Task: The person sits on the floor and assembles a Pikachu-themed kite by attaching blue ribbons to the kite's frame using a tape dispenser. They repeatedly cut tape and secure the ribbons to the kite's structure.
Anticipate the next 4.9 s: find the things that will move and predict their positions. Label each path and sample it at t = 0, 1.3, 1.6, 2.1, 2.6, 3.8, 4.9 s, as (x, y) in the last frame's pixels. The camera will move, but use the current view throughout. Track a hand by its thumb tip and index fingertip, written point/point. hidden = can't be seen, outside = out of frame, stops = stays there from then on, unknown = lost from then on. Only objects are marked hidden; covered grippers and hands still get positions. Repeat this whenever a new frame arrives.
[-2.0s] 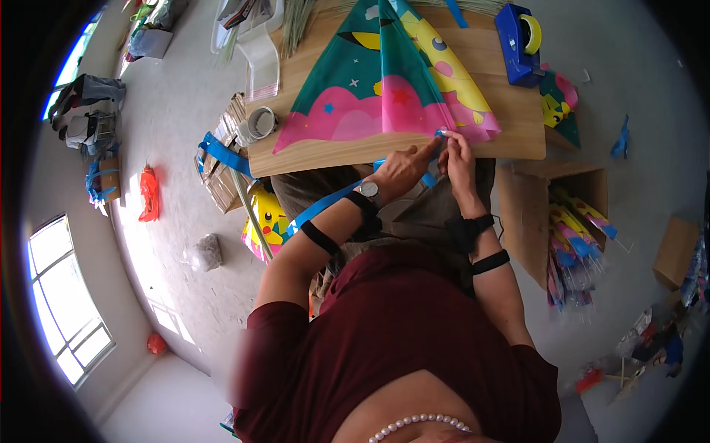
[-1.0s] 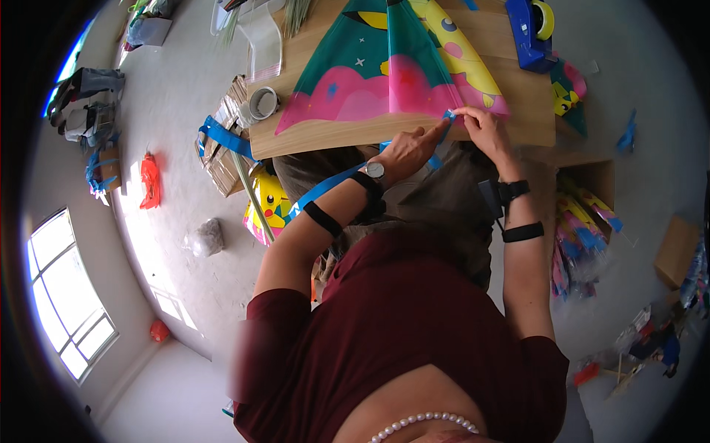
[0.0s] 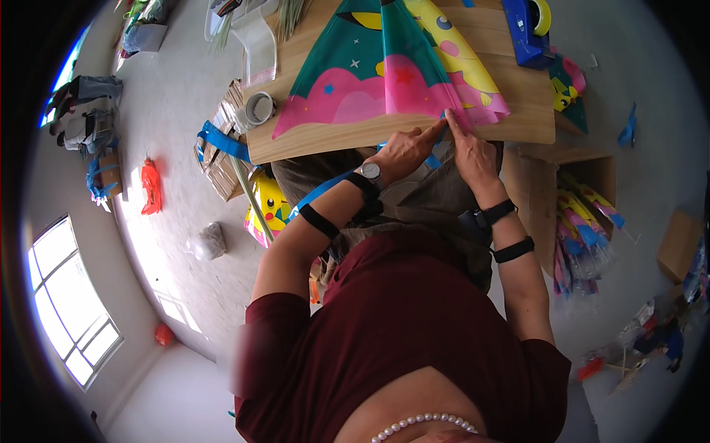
Pikachu kite: (388, 64) (395, 51) (400, 45) (398, 46) (379, 61) (373, 66) (373, 66)
blue ribbon tail: (324, 188) (285, 230) (284, 232) (279, 193) stops
blue ribbon tail: (433, 162) (449, 150) (461, 144) (462, 130) (351, 104) (347, 174) (346, 139)
left hand: (428, 145)/(442, 119) (438, 131)/(450, 111) (437, 129)/(451, 111) (433, 132)/(452, 108) (370, 120)/(389, 116) (319, 144)/(378, 165) (337, 143)/(343, 143)
right hand: (461, 141)/(449, 111) (476, 127)/(464, 92) (481, 108)/(484, 84) (499, 107)/(498, 85) (447, 108)/(438, 94) (334, 126)/(348, 130) (347, 125)/(352, 114)

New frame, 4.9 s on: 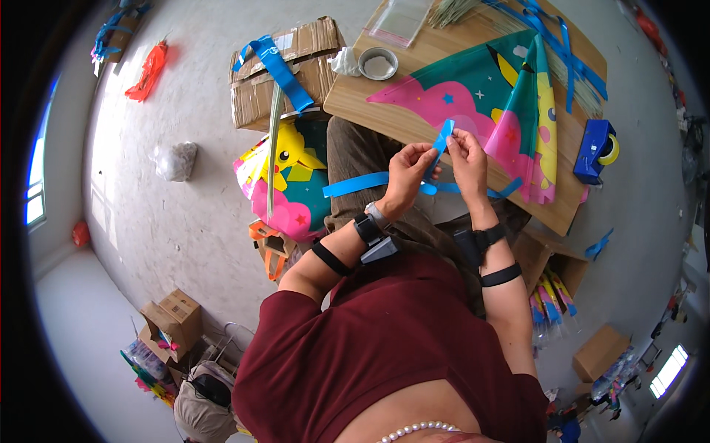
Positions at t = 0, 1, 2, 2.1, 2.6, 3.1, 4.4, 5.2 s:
blue ribbon tail: (437, 150) (401, 123) (395, 128) (394, 127) (394, 134) (392, 130) (389, 129) (381, 125)
left hand: (432, 148)/(432, 150) (397, 121)/(397, 125) (386, 122)/(368, 126) (390, 117)/(371, 117) (394, 114)/(375, 110) (392, 115)/(381, 112) (387, 112)/(371, 110) (384, 110)/(372, 107)
right hand: (448, 139)/(451, 132) (460, 155)/(463, 133) (417, 122)/(401, 101) (416, 122)/(400, 101) (415, 121)/(399, 102) (415, 121)/(399, 103) (416, 120)/(411, 94) (413, 119)/(411, 95)

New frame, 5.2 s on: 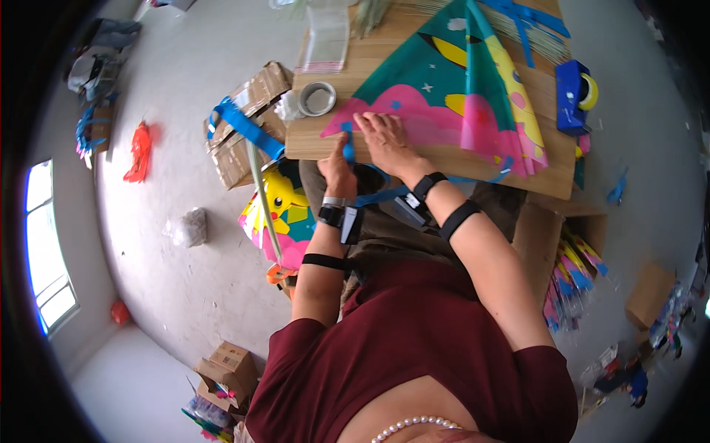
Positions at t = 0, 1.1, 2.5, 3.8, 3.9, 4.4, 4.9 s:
blue ribbon tail: (348, 150) (349, 148) (336, 155) (350, 151) (354, 151) (363, 153) (361, 154)
piece of clear tape: hidden hidden (576, 123) (438, 101) (401, 106) (362, 116) (349, 121)
right hand: (371, 136)/(359, 114) (370, 134)/(361, 110) (583, 120)/(582, 122) (460, 92)/(445, 94) (417, 100)/(407, 102) (373, 116)/(366, 117) (361, 119)/(353, 120)

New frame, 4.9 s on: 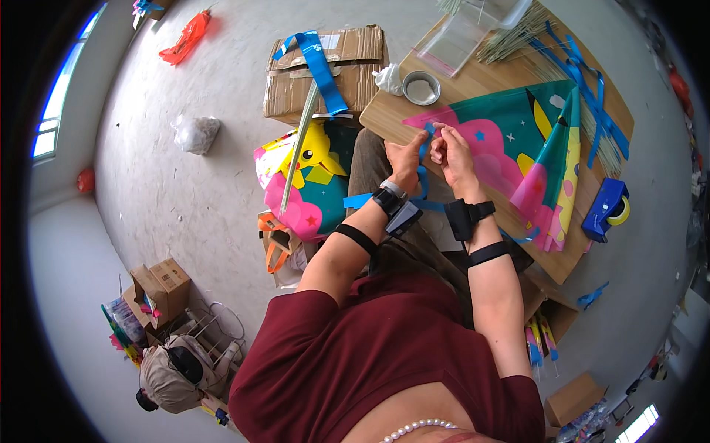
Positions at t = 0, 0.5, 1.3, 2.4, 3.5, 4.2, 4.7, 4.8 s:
Pikachu kite: (517, 150) (517, 150) (518, 150) (526, 146) (532, 147) (525, 151) (523, 147) (520, 147)
blue ribbon tail: (423, 157) (424, 157) (424, 162) (426, 170) (427, 137) (425, 141) stops
left hand: (425, 134)/(404, 130) (425, 135)/(404, 130) (425, 131)/(403, 128) (428, 134)/(408, 123) (429, 124)/(401, 127) (429, 124)/(398, 129) (417, 126)/(401, 127) (411, 129)/(398, 128)
right hand: (445, 129)/(436, 126) (442, 129)/(434, 125) (441, 131)/(431, 126) (444, 151)/(438, 116) (456, 176)/(456, 155) (490, 222)/(489, 206) (505, 228)/(505, 214) (508, 231)/(508, 216)

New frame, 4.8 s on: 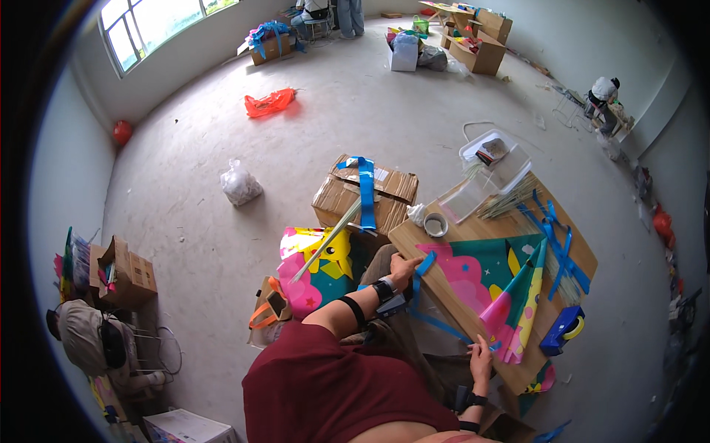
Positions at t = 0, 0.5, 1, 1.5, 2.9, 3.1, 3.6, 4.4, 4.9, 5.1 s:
Pikachu kite: (497, 285) (502, 281) (501, 277) (505, 279) stops
blue ribbon tail: (439, 324) (439, 324) (439, 324) (455, 332) (513, 360) stops
left hand: (420, 257)/(410, 255) (423, 252)/(422, 238) (431, 252)/(431, 238) (445, 244)/(441, 240) (463, 290)/(469, 276) (462, 310)/(477, 294) (459, 312)/(474, 294) (439, 241)/(440, 229) (458, 328)/(475, 311) (454, 330)/(471, 312)
right hand: (477, 345)/(479, 335) (500, 342)/(508, 335) (504, 337)/(514, 336) (523, 337)/(524, 338) (518, 329)/(531, 323) (482, 320)/(497, 309) (486, 327)/(499, 313) (490, 329)/(503, 316) stops

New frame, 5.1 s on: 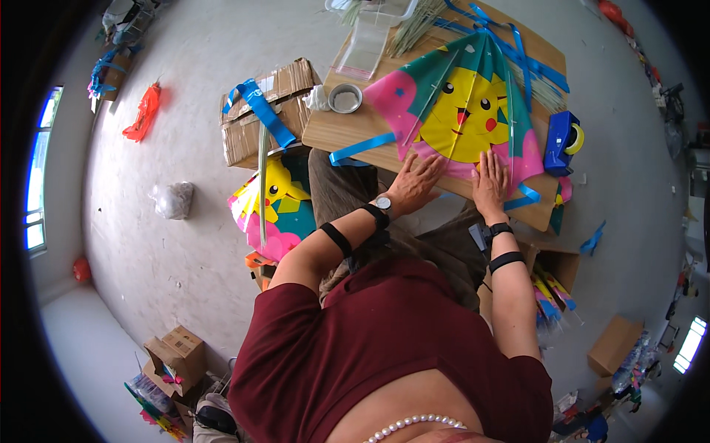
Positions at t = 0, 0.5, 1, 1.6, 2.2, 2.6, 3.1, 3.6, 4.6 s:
left hand: (437, 195)/(444, 167) (440, 199)/(446, 168) (437, 203)/(444, 174) (366, 121)/(362, 102) (331, 112)/(322, 109) (282, 143)/(281, 149) (292, 143)/(286, 152) (287, 144)/(284, 148) (270, 133)/(267, 134)
right hand: (474, 172)/(484, 152) (450, 171)/(451, 151) (450, 163)/(458, 141) (444, 175)/(458, 140) (450, 177)/(462, 142) (450, 179)/(461, 144) unknown

